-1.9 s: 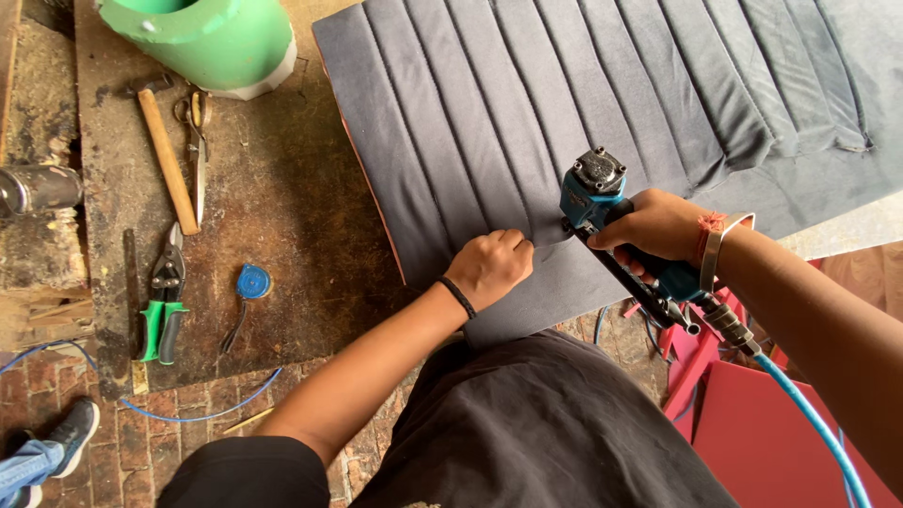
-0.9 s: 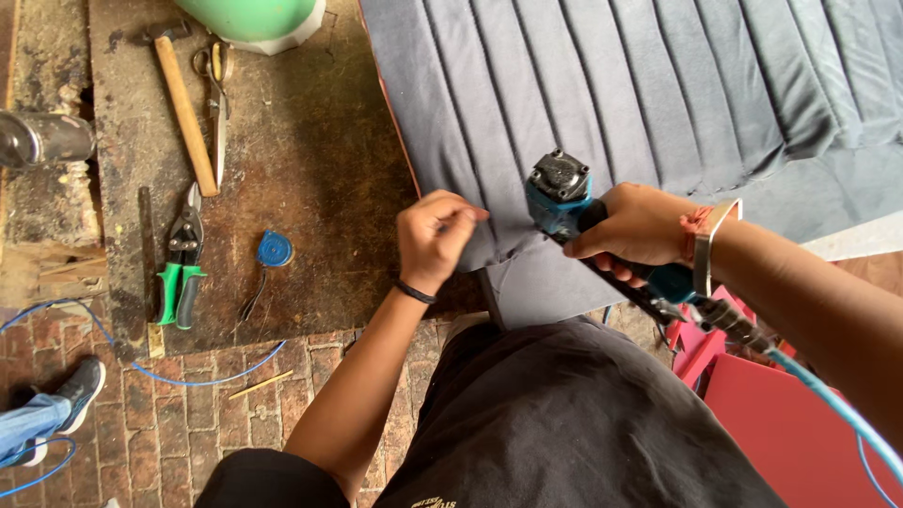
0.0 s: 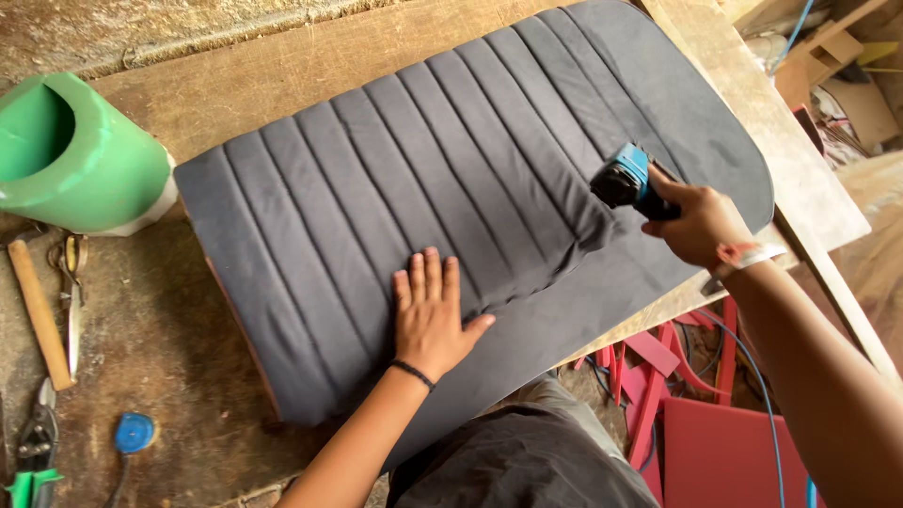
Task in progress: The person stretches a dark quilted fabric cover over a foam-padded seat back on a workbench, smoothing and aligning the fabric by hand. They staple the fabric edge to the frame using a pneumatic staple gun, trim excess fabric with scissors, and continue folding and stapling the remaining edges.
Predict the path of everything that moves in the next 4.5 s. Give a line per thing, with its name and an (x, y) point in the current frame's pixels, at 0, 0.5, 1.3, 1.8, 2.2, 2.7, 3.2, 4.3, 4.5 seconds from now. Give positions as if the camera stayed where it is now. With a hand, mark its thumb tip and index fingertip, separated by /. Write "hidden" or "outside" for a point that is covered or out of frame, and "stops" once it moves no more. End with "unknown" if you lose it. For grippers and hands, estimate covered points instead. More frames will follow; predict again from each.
blue pneumatic staple gun: (642, 186) (630, 100) (630, 100) (604, 122) (669, 221) (650, 228) (638, 234) (768, 195) (757, 196)
left hand: (489, 316)/(447, 257) (560, 239)/(557, 200) (569, 251)/(576, 246) (609, 270)/(585, 240) (632, 274)/(607, 253) (626, 280)/(605, 262) (561, 282)/(553, 251) (612, 259)/(592, 207) (638, 250)/(628, 207)
right hand: (646, 229)/(643, 171) (622, 200)/(607, 165) (599, 242)/(596, 237) (594, 169)/(598, 114) (642, 246)/(652, 249) (628, 248)/(638, 254) (615, 249)/(626, 255) (719, 212)/(738, 222) (712, 212)/(731, 222)

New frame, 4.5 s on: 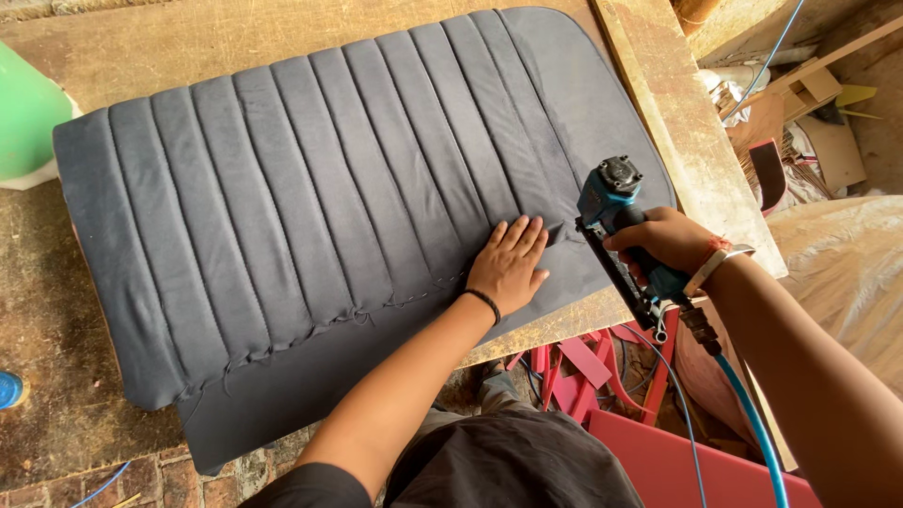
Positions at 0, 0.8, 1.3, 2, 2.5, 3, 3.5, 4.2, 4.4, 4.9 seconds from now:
blue pneumatic staple gun: (628, 237) (634, 237) (608, 230) (572, 246) (597, 236) (616, 249) (642, 248) (647, 243) (667, 244) (662, 193)
left hand: (545, 271)/(543, 227) (551, 252)/(549, 254) (564, 281)/(550, 246) (518, 292)/(521, 289) (432, 260)/(435, 245) (490, 274)/(477, 226) (494, 269)/(480, 222) (513, 261)/(493, 212) (515, 259)/(493, 212) (533, 236)/(522, 191)
right hand: (610, 244)/(627, 257) (607, 249)/(623, 260) (590, 245)/(605, 255) (559, 255)/(578, 266) (578, 248)/(591, 255) (598, 256)/(614, 267) (619, 252)/(629, 262) (622, 258)/(632, 268) (632, 253)/(637, 258) (617, 221)/(621, 214)

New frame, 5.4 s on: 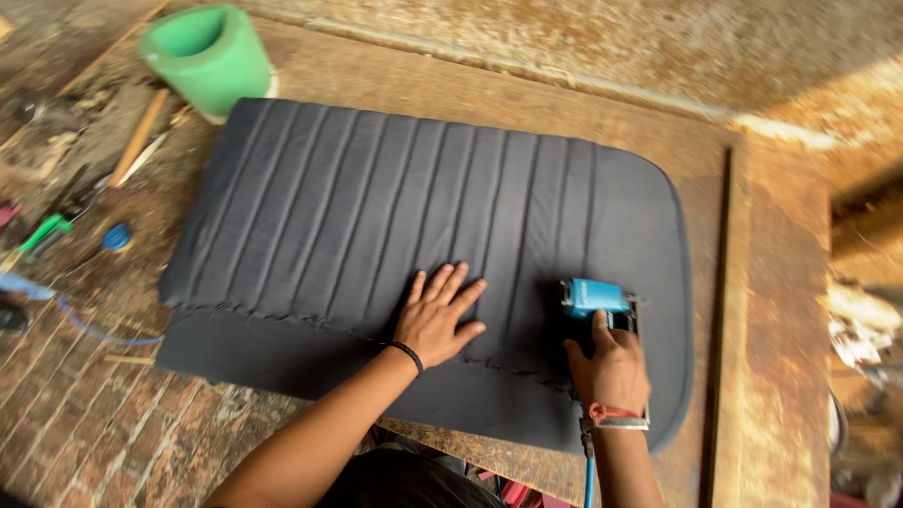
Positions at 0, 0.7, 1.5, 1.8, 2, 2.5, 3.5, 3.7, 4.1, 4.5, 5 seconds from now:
blue pneumatic staple gun: (604, 310) hidden hidden hidden hidden hidden (584, 383) (612, 372) (674, 350) (723, 321) (716, 301)
left hand: (479, 324)/(479, 278) (248, 289)/(220, 264) (265, 258)/(280, 269) (268, 258)/(281, 277) (254, 250)/(267, 268) (299, 149)/(299, 173) (266, 162)/(257, 172) (376, 237)/(361, 203) (554, 331)/(558, 277) (569, 289)/(570, 242) (541, 169)/(524, 151)
right hand: (570, 336)/(602, 308) (294, 269)/(304, 225) (255, 267)/(280, 223) (268, 271)/(286, 232) (273, 281)/(285, 242) (268, 285)/(278, 243) (439, 342)/(463, 314) (577, 381)/(625, 362) (638, 379)/(678, 353) (686, 349)/(715, 331) (650, 307)/(670, 308)

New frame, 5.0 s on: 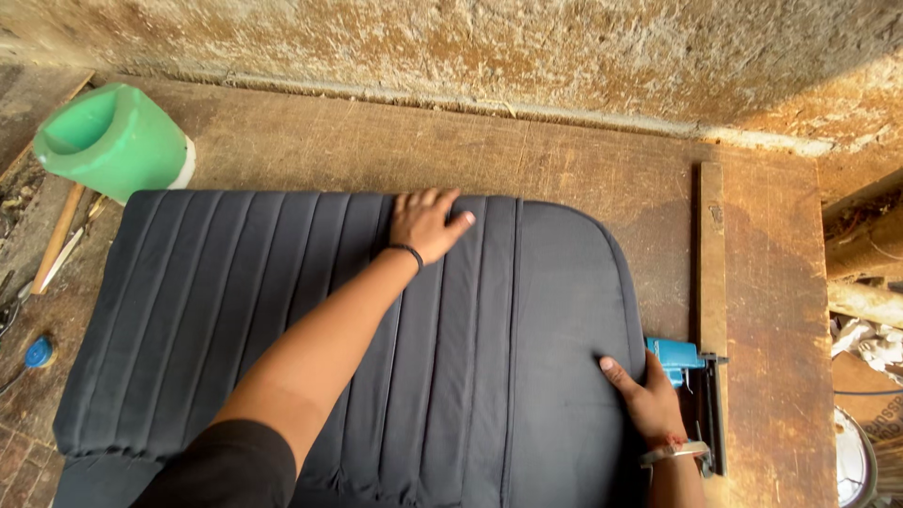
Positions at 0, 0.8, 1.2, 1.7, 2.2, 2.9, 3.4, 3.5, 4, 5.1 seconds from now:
blue pneumatic staple gun: (684, 384) (684, 384) (684, 384) (684, 384) (684, 384) (684, 384) (684, 384) (684, 384) (648, 344) hidden
grey quilted padded seat back: (367, 360) (287, 330) outside outside outside outside outside outside outside outside
left hand: (470, 216)/(453, 194) (298, 199)/(246, 242) outside outside outside outside outside outside outside outside
right hand: (612, 362)/(642, 352) (731, 372)/(739, 331) outside/(837, 337) outside outside outside (318, 390)/(283, 392) (462, 308)/(461, 300) (620, 372)/(629, 337) outside

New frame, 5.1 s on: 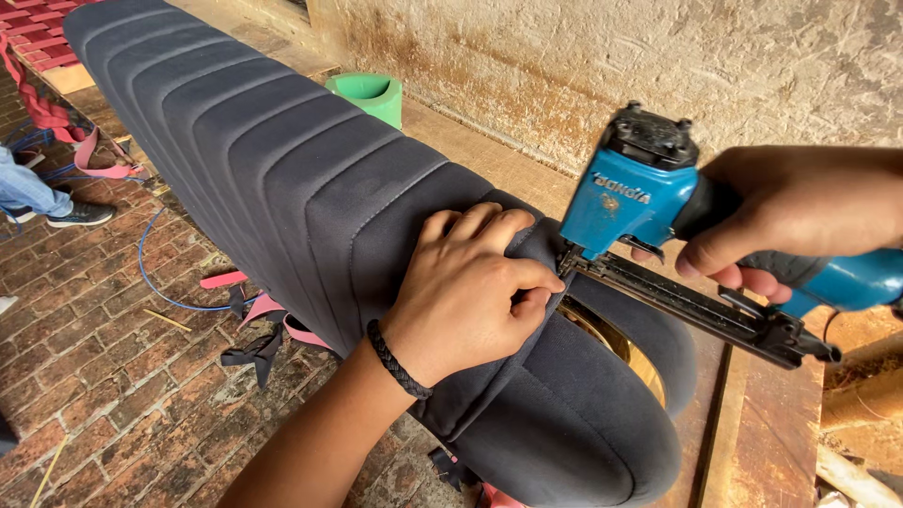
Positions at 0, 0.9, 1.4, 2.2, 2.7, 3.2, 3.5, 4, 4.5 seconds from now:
blue pneumatic staple gun: (698, 233) (693, 267) (699, 271) (695, 302) (696, 316) (697, 308) (696, 304) (721, 337) (608, 408)
grey quilted padded seat back: (353, 233) (341, 242) (335, 241) (340, 243) (343, 245) (350, 249) (345, 247) (379, 247) (391, 261)
left hand: (539, 297)/(548, 293) (511, 346)/(516, 330) (535, 369)/(508, 329) (537, 353)/(507, 347) (538, 375)/(520, 356) (537, 376)/(527, 363) (532, 367)/(522, 355) (543, 302)/(523, 220) (514, 262)/(513, 203)
right hand: (677, 280)/(712, 267) (669, 321)/(663, 297) (675, 323)/(670, 301) (667, 357)/(661, 332) (673, 374)/(682, 357) (667, 370)/(671, 356) (671, 357)/(704, 353) (703, 340)/(699, 335) (590, 359)/(595, 353)

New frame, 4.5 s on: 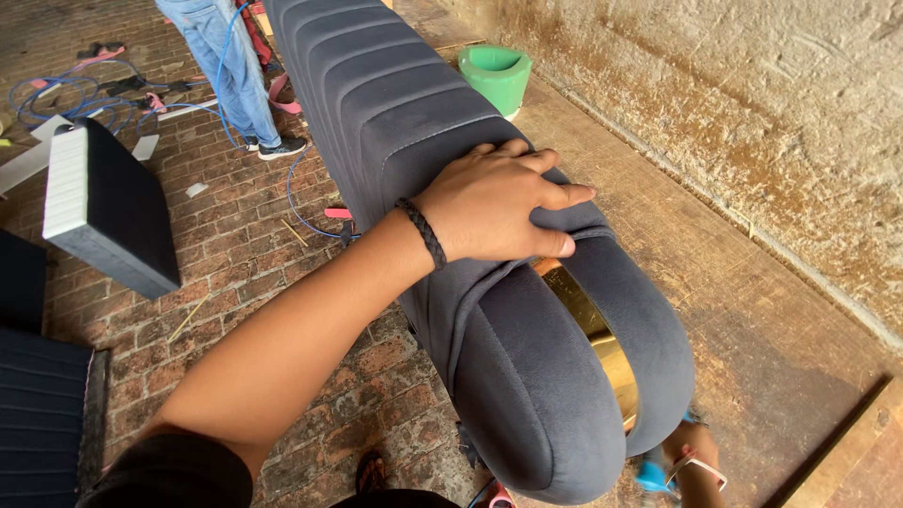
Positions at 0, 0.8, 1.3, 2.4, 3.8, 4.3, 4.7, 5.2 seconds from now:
blue pneumatic staple gun: (663, 466) hidden hidden hidden (642, 478) stops
grey quilted padded seat back: (444, 219) (412, 189) (358, 147) (389, 187) (472, 260) (437, 265) stops
left hand: (565, 254)/(586, 194) (450, 219)/(481, 187) (419, 166)/(451, 141) (359, 7)/outside (364, 280)/(348, 278) (321, 340)/(330, 339) (336, 329)/(338, 335) (341, 321)/(340, 315)
right hand: (657, 404)/(667, 401) (541, 235)/(515, 161) (534, 216)/(529, 136) (428, 208)/(462, 163) (452, 326)/(474, 299) (363, 340)/(379, 319) (339, 340)/(349, 337) (382, 338)/(389, 335)

